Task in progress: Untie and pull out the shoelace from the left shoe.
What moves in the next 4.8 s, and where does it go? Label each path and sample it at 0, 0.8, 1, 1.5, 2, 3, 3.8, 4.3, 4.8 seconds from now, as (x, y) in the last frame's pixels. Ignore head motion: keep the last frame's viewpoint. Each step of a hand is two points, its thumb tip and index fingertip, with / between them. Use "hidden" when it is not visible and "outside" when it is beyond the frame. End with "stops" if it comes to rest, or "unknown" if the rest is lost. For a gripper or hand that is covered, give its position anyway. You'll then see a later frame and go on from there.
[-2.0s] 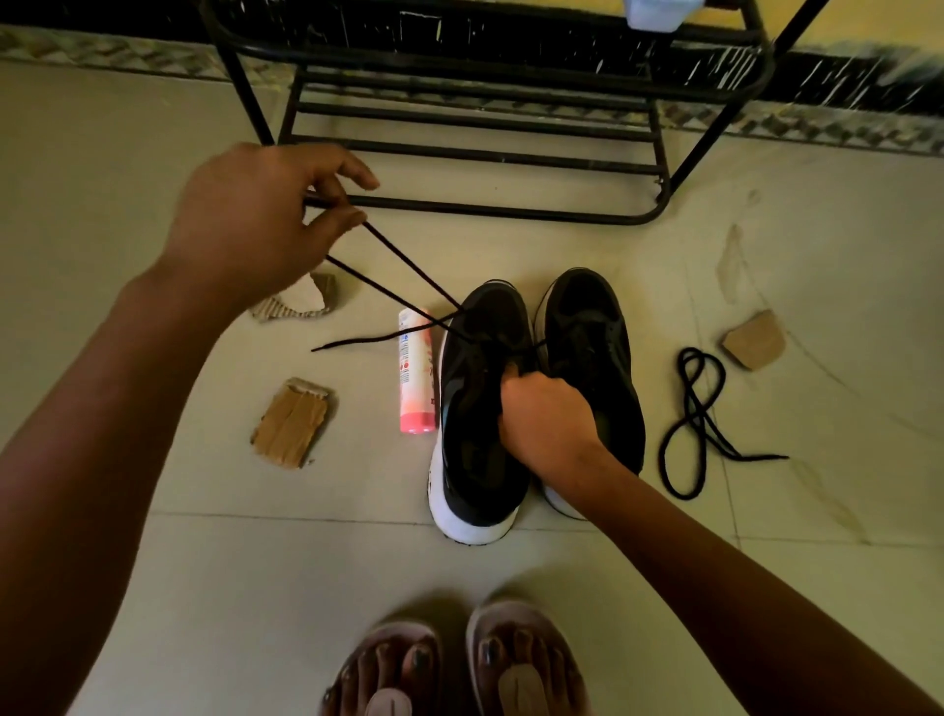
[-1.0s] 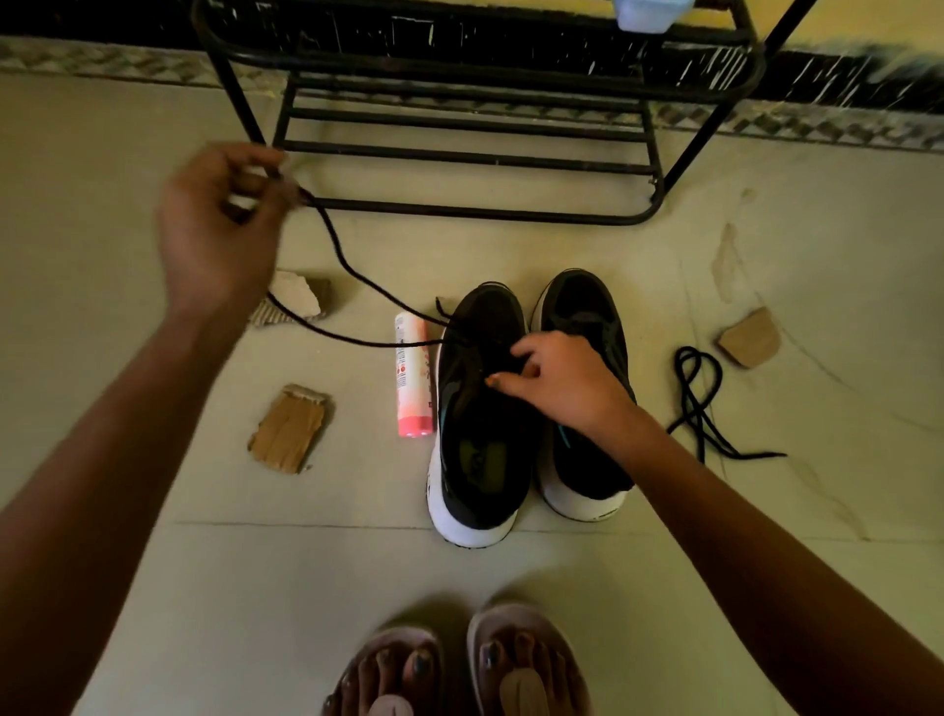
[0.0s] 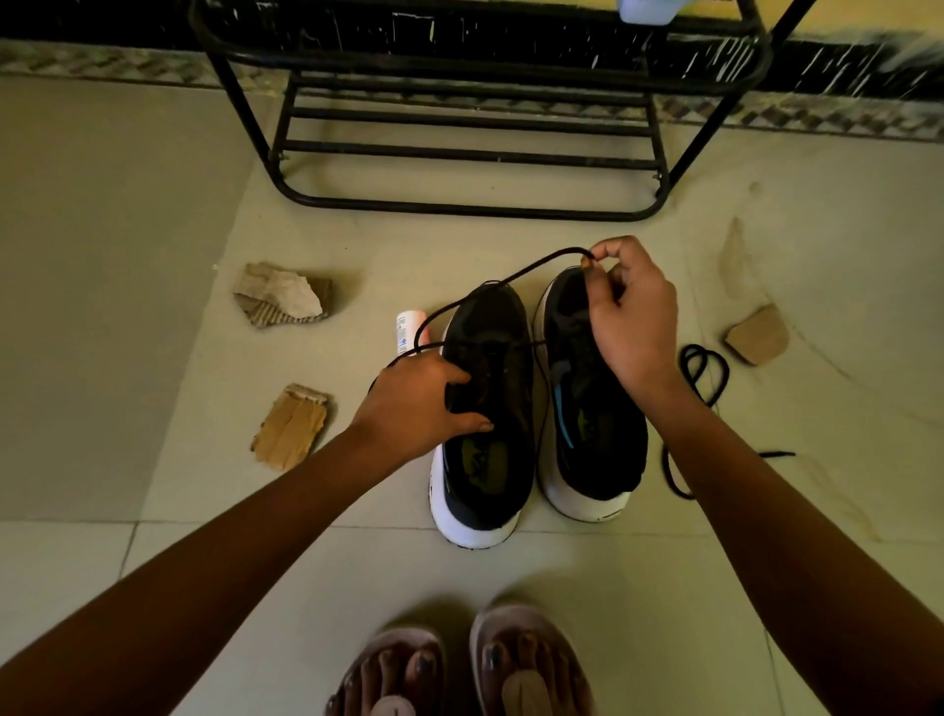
black shoelace: (516, 275) (484, 297) (483, 297) (450, 290) (474, 254) (435, 261) (478, 288) (531, 320) (548, 340)
left hand: (492, 417)/(473, 376) (460, 335)/(468, 320) (457, 335)/(453, 327) (435, 236)/(440, 258) (437, 249)/(465, 200) (400, 140)/(428, 170) (342, 253)/(359, 267) (504, 376)/(517, 362) (508, 342)/(509, 301)
right hand: (591, 263)/(586, 257) (486, 419)/(491, 368) (488, 413)/(488, 375) (477, 401)/(485, 373) (519, 277)/(509, 275) (404, 413)/(409, 381) (604, 266)/(578, 294) (525, 334)/(506, 303) (529, 360)/(530, 371)

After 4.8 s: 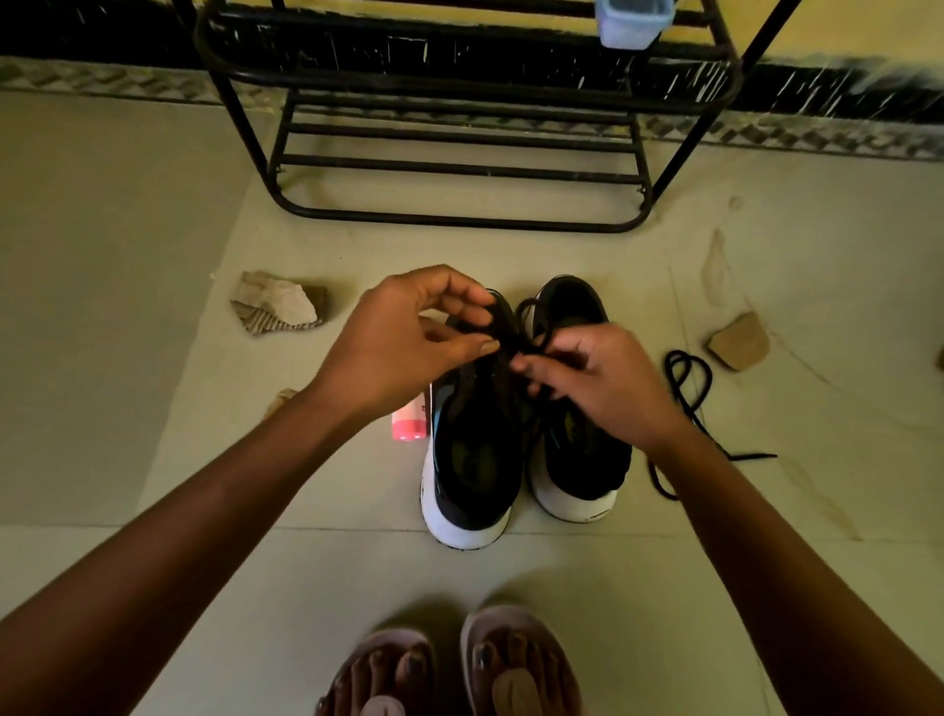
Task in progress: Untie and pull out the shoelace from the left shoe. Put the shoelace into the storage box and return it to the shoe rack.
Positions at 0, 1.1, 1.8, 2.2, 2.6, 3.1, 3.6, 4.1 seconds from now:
black shoelace: (531, 340) (674, 439) (730, 439) stops
small white plastic box: (633, 29) (633, 29) (633, 29) (633, 29) (633, 29) (624, 27) (612, 47) (522, 185)
translucent blue box lid: (636, 7) (636, 7) (636, 7) (636, 7) (636, 7) (626, 4) (613, 30) (521, 176)
left hand: (494, 343)/(495, 304) (477, 427)/(460, 358) (485, 407)/(461, 352) (500, 295)/(505, 254) (572, 125)/(584, 95) (608, 4)/outside (576, 54)/(580, 19) (440, 237)/(439, 183)
right hand: (516, 362)/(517, 373) (692, 428)/(706, 416) (599, 408)/(598, 363) (577, 310)/(580, 265) (617, 121)/(622, 78) outside (658, 16)/(654, 25) (557, 191)/(551, 176)

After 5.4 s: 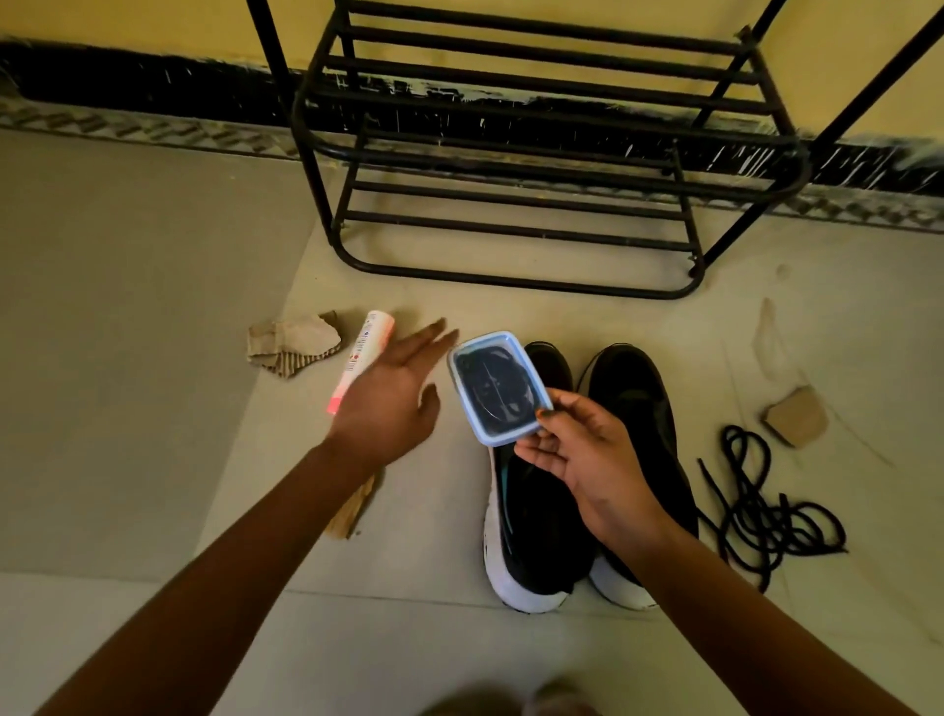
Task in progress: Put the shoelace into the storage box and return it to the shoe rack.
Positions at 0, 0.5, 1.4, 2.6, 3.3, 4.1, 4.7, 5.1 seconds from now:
small white plastic box: (501, 391) (483, 412) (453, 451) (445, 450) (423, 493) (439, 475) (422, 528) (425, 528)
translucent blue box lid: (499, 387) (479, 408) (435, 441) (439, 439) (395, 497) (345, 494) (331, 545) (321, 548)
pink and white tube: (361, 359) (349, 379) stops
black shoelace: hidden hidden hidden hidden hidden (440, 474) (424, 523) (434, 522)
black shoelace: hidden hidden hidden hidden hidden (439, 479) (423, 527) (433, 527)
left hand: (435, 383)/(455, 321) (482, 461)/(479, 393) (447, 476)/(432, 454) (426, 500)/(430, 454) (418, 418)/(401, 397) (306, 437)/(341, 425) (327, 484)/(334, 468) (430, 535)/(445, 482)
right hand: (539, 408)/(526, 393) (524, 403)/(502, 397) (460, 447)/(430, 430) (467, 425)/(425, 432) (420, 496)/(430, 426) (438, 474)/(425, 466) (422, 552)/(423, 527) (452, 591)/(453, 508)

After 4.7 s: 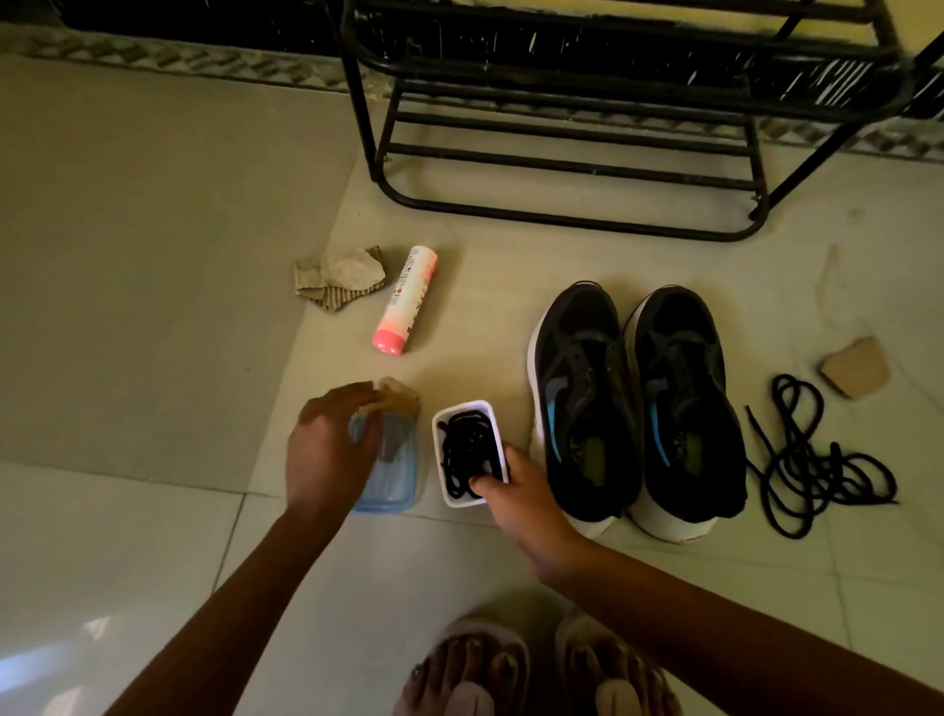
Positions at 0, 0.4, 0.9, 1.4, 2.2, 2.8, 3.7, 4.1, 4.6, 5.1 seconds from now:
small white plastic box: (470, 452) (474, 452) (474, 452) (474, 452) (474, 452) (471, 455) (475, 460) (477, 436) (453, 461) (453, 460)
translucent blue box lid: (385, 462) (377, 463) (377, 463) (377, 463) (393, 464) (389, 428) (475, 462) (472, 468) (450, 463) (455, 458)
black shoelace: (469, 450) (478, 451) (468, 446) (470, 334) (456, 342) stops
black shoelace: (469, 453) (478, 455) (468, 451) (470, 337) (460, 350) stops
left hand: (378, 409)/(383, 395) (473, 464)/(488, 417) (468, 422)/(476, 398) (452, 339)/(460, 311) (416, 453)/(370, 401) (389, 437)/(375, 367) (445, 444)/(432, 409) (441, 443)/(438, 412) (430, 415)/(428, 410) (431, 412)/(438, 414)
right hand: (466, 478)/(467, 456) (494, 515)/(497, 439) (497, 518)/(500, 437) (486, 521)/(502, 439) (475, 523)/(505, 434) (465, 492)/(500, 427) (497, 438)/(503, 393) (488, 474)/(492, 410) (463, 468)/(478, 417) (462, 462)/(471, 439)

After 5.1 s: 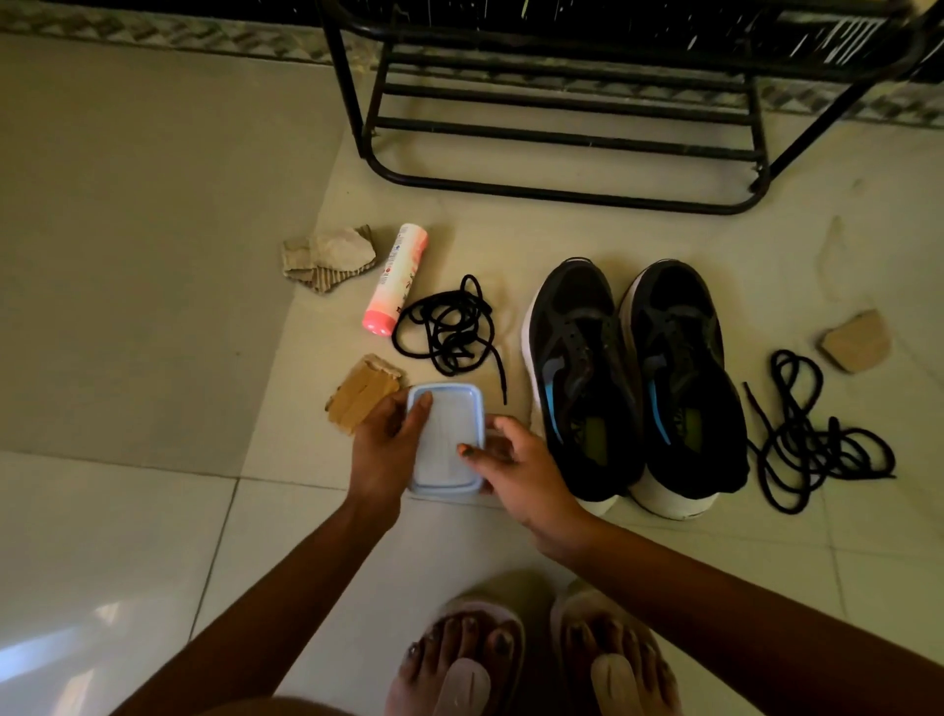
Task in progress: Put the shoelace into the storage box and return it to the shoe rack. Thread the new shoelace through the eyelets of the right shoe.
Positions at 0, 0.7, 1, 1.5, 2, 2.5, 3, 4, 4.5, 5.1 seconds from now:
small white plastic box: (445, 440) (480, 376) (514, 384) (529, 391) (529, 333) (613, 261) outside outside stops
translucent blue box lid: (445, 437) (482, 373) (516, 381) (532, 387) (533, 329) (620, 250) outside outside stops
black shoelace: (450, 328) (450, 328) (450, 328) (450, 328) (450, 328) (450, 328) (450, 328) (450, 328) (450, 328) (474, 331)
left hand: (423, 393)/(430, 394) (464, 355)/(468, 359) (508, 399)/(508, 393) (500, 335)/(514, 353) (500, 286)/(504, 308) (604, 216)/(576, 189) (835, 84)/outside (733, 53)/outside (546, 171)/(545, 147) (462, 332)/(500, 291)
right hand: (456, 442)/(464, 419) (490, 364)/(487, 354) (522, 338)/(521, 341) (529, 366)/(517, 345) (540, 376)/(539, 355) (631, 275)/(640, 259) outside outside (652, 147)/(653, 134) (541, 314)/(534, 297)

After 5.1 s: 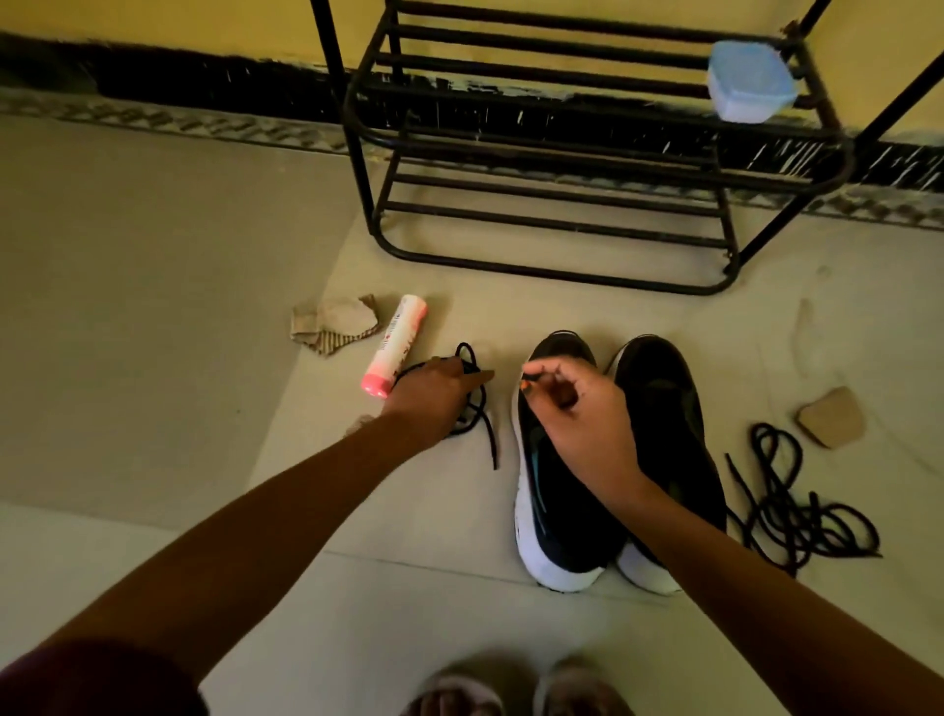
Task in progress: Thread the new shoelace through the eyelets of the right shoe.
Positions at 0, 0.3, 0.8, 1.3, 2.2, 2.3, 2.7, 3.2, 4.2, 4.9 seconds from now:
black shoelace: (466, 396) (461, 413) (480, 345) (455, 239) (440, 301) (449, 310) (425, 281) (452, 332) (473, 342) (448, 334)
left hand: (454, 397)/(491, 359) (467, 372)/(480, 365) (492, 317)/(505, 308) (416, 137)/(448, 128) (433, 128)/(461, 113) (484, 142)/(512, 125) (344, 120)/(353, 103) (343, 268)/(322, 270) (301, 247)/(290, 274) (268, 221)/(234, 242)
right hand: (526, 385)/(519, 369) (527, 397)/(516, 381) (498, 361)/(504, 335) (542, 323)/(522, 306) (452, 387)/(419, 375) (425, 396)/(391, 388) (532, 355)/(526, 375) (608, 358)/(599, 381) (657, 365)/(648, 384) (642, 377)/(635, 396)

